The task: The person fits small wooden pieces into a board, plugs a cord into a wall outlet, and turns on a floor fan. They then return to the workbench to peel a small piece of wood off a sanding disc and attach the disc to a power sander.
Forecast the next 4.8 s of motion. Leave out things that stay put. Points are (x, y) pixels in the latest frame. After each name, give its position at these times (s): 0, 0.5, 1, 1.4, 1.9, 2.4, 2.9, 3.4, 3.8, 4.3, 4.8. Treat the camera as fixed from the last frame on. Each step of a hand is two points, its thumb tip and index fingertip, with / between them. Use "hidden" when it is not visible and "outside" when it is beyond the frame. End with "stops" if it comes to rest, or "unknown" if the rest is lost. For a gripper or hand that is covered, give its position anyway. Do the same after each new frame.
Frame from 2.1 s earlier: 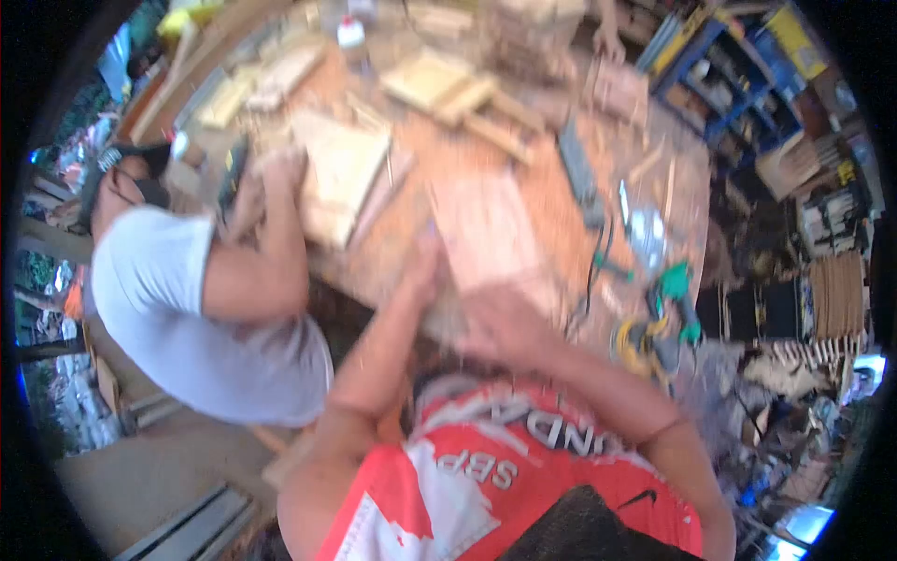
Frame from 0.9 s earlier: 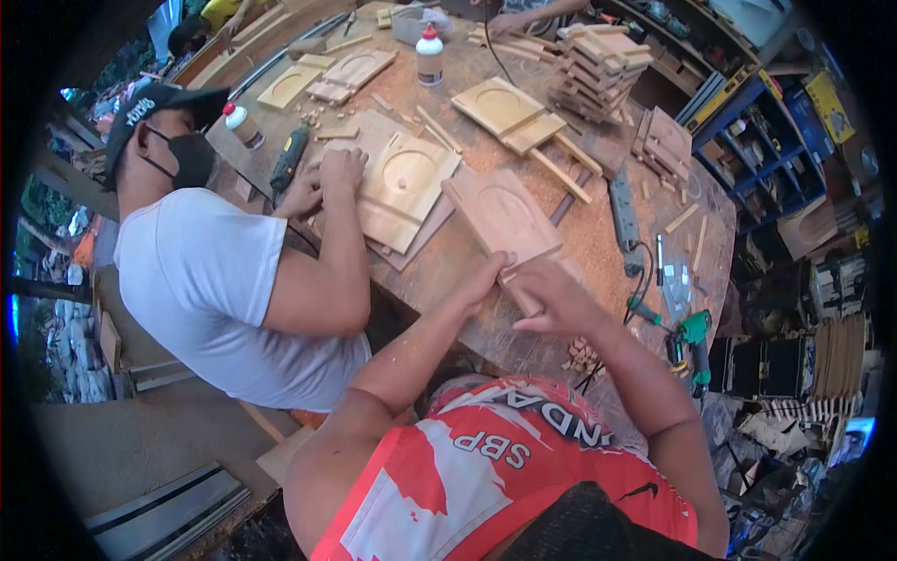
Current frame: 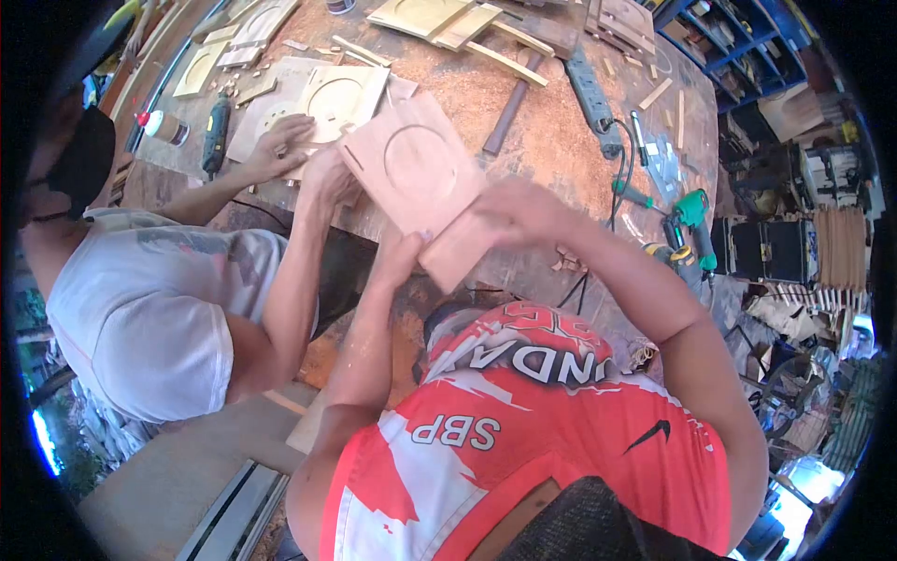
pinkish wooden board with circular recess: (421, 185) (471, 228) (478, 200) stops
dark wooden mallet: (513, 101) (559, 73) stops
left hand: (423, 230)/(422, 204) (440, 255)/(444, 238) (443, 195)/(433, 195) (438, 219)/(438, 202) (454, 221)/(448, 209) (440, 220)/(432, 215) (441, 222)/(430, 210) (432, 218)/(420, 207) (425, 222)/(413, 219) (401, 218)/(394, 215) (453, 220)/(432, 222)
right hand: (492, 236)/(482, 203) (551, 130)/(554, 127) (528, 235)/(528, 225) (542, 260)/(539, 248) (589, 297)/(587, 284) (623, 318)/(621, 307) (632, 314)/(632, 304) stops

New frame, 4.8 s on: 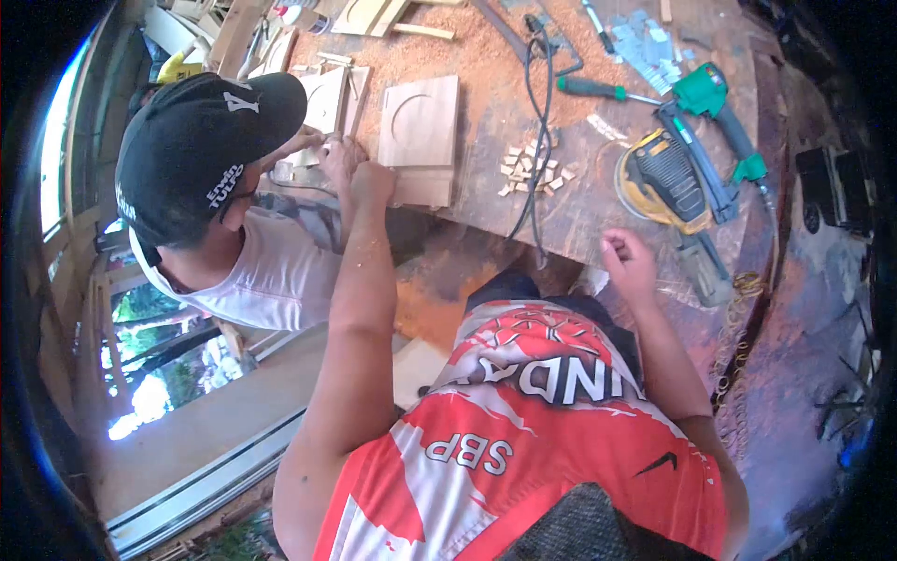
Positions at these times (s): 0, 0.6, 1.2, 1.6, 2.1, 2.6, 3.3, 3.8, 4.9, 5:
round sanding disc with holes: hidden hidden hidden hidden (255, 135) (255, 135) (255, 135) (255, 135) (293, 102) (292, 102)
left hand: (395, 166)/(383, 172) (392, 165)/(384, 171) (396, 166)/(383, 168) (414, 145)/(401, 133) (423, 106)/(412, 94) (405, 149)/(395, 139) (408, 149)/(401, 139) (435, 69)/(426, 57) (309, 80)/(306, 84) (310, 77)/(308, 81)
right hand: (605, 240)/(606, 231) (614, 229)/(623, 201) (621, 210)/(622, 194) (623, 205)/(623, 194) (634, 196)/(634, 195) (633, 194)/(635, 195) (632, 197)/(636, 197) (629, 192)/(634, 196) (634, 195)/(637, 197) (635, 196)/(639, 199)

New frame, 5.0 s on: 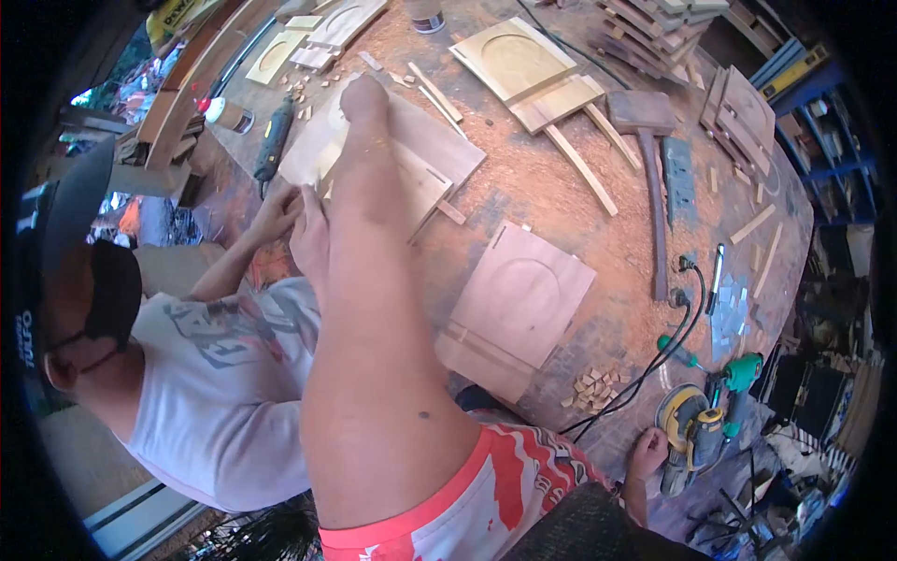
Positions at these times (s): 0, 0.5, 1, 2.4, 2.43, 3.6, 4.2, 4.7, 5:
round sanding disc with holes: (339, 108) (467, 251) (639, 469) (620, 484) (622, 483) (605, 479) stops
left hand: (385, 90)/(375, 92) (477, 95)/(475, 104) (509, 366)/(498, 346) (599, 479)/(615, 470) (605, 475)/(621, 465) (609, 463)/(619, 448) stops
right hand: (650, 428)/(651, 427) (648, 422)/(649, 419) (640, 463)/(654, 455) (625, 461)/(633, 455) (626, 460)/(634, 454) (621, 454)/(625, 451) stops

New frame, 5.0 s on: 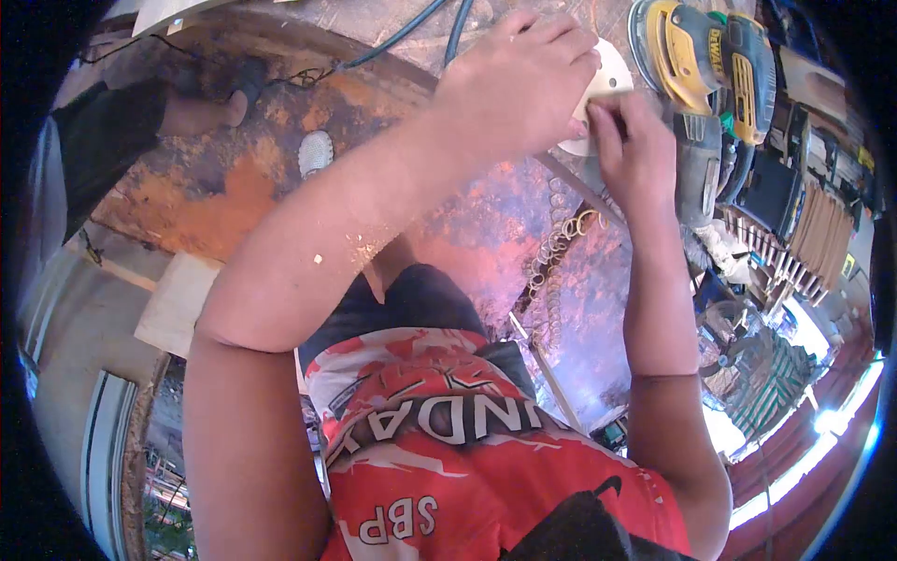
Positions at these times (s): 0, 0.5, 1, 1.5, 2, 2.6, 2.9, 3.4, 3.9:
round sanding disc with holes: (603, 80) (604, 78) (604, 75) (585, 103) (581, 136) (595, 86) (600, 79) (579, 115) (579, 119)
left hand: (584, 130)/(594, 56) (577, 115)/(588, 57) (579, 113)/(624, 34) (582, 121)/(630, 28) (581, 122)/(634, 31) (585, 115)/(626, 31) (581, 118)/(631, 28) stops

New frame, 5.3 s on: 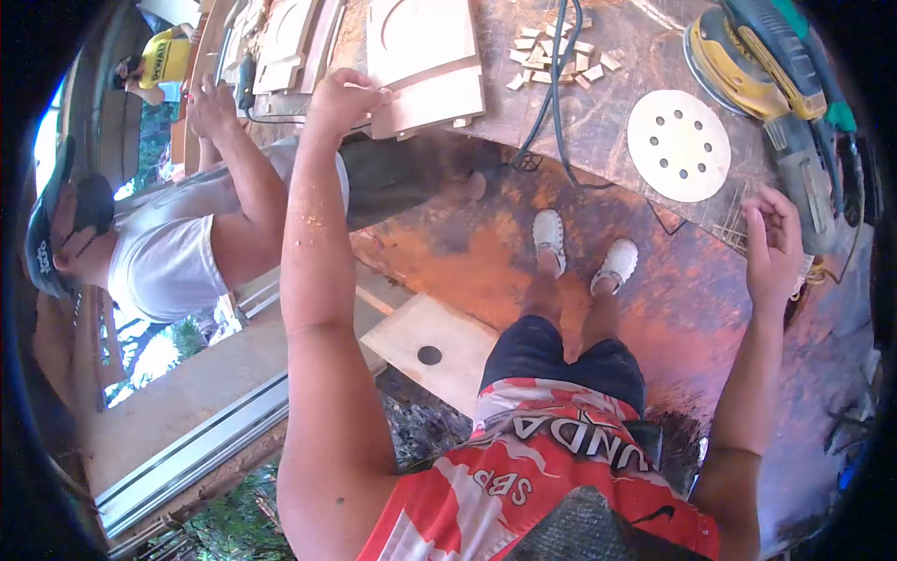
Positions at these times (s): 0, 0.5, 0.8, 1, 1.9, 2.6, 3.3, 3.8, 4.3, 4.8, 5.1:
small wooden piece: (381, 93) (384, 92) (376, 89) (382, 90) (457, 68) (660, 205) (675, 150) (682, 159) (663, 122) (706, 136) hidden
left hand: (387, 89)/(373, 86) (391, 91)/(370, 82) (378, 88)/(372, 81) (384, 90)/(374, 81) (452, 72)/(449, 36) (651, 187)/(657, 186) (642, 191)/(650, 167) (642, 188)/(650, 164) (644, 192)/(648, 167) (674, 180)/(673, 127) (677, 178)/(679, 120)
right hand: (754, 206)/(761, 185) (749, 216)/(756, 195) (753, 215)/(755, 203) (750, 214)/(751, 203) (747, 205)/(750, 197) (663, 215)/(666, 191) (672, 154)/(685, 148) (670, 152)/(687, 154) (664, 127)/(680, 130) (710, 139)/(718, 130) (703, 122)/(710, 118)

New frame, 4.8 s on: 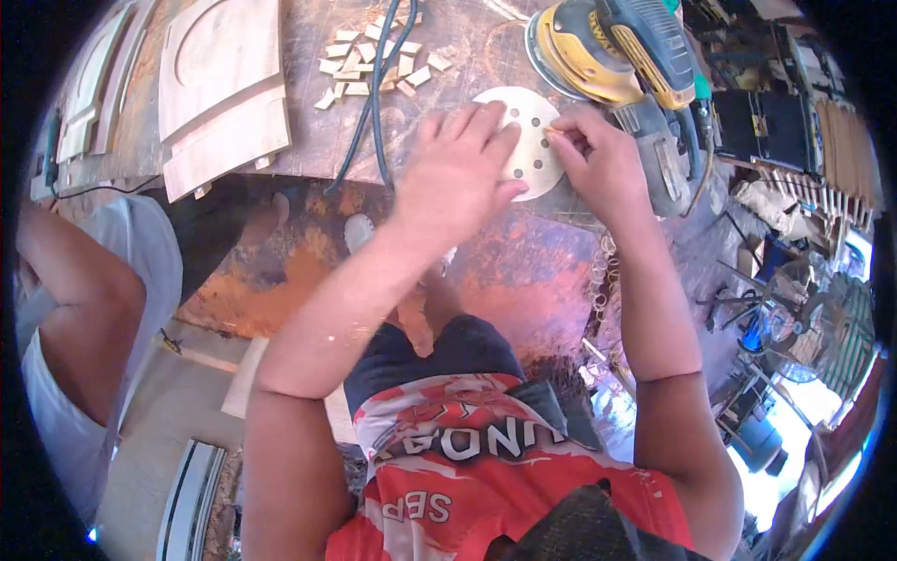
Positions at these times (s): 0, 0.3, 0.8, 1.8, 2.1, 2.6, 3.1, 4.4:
left hand: (518, 182)/(515, 128) (520, 178)/(522, 119) (512, 180)/(519, 115) (499, 179)/(519, 122) stops
right hand: (556, 133)/(564, 123) (547, 117)/(556, 111) (553, 128)/(561, 125) (554, 138)/(564, 134) (553, 137)/(564, 131) (534, 111)/(546, 104) (556, 137)/(566, 132) (561, 148)/(569, 143)

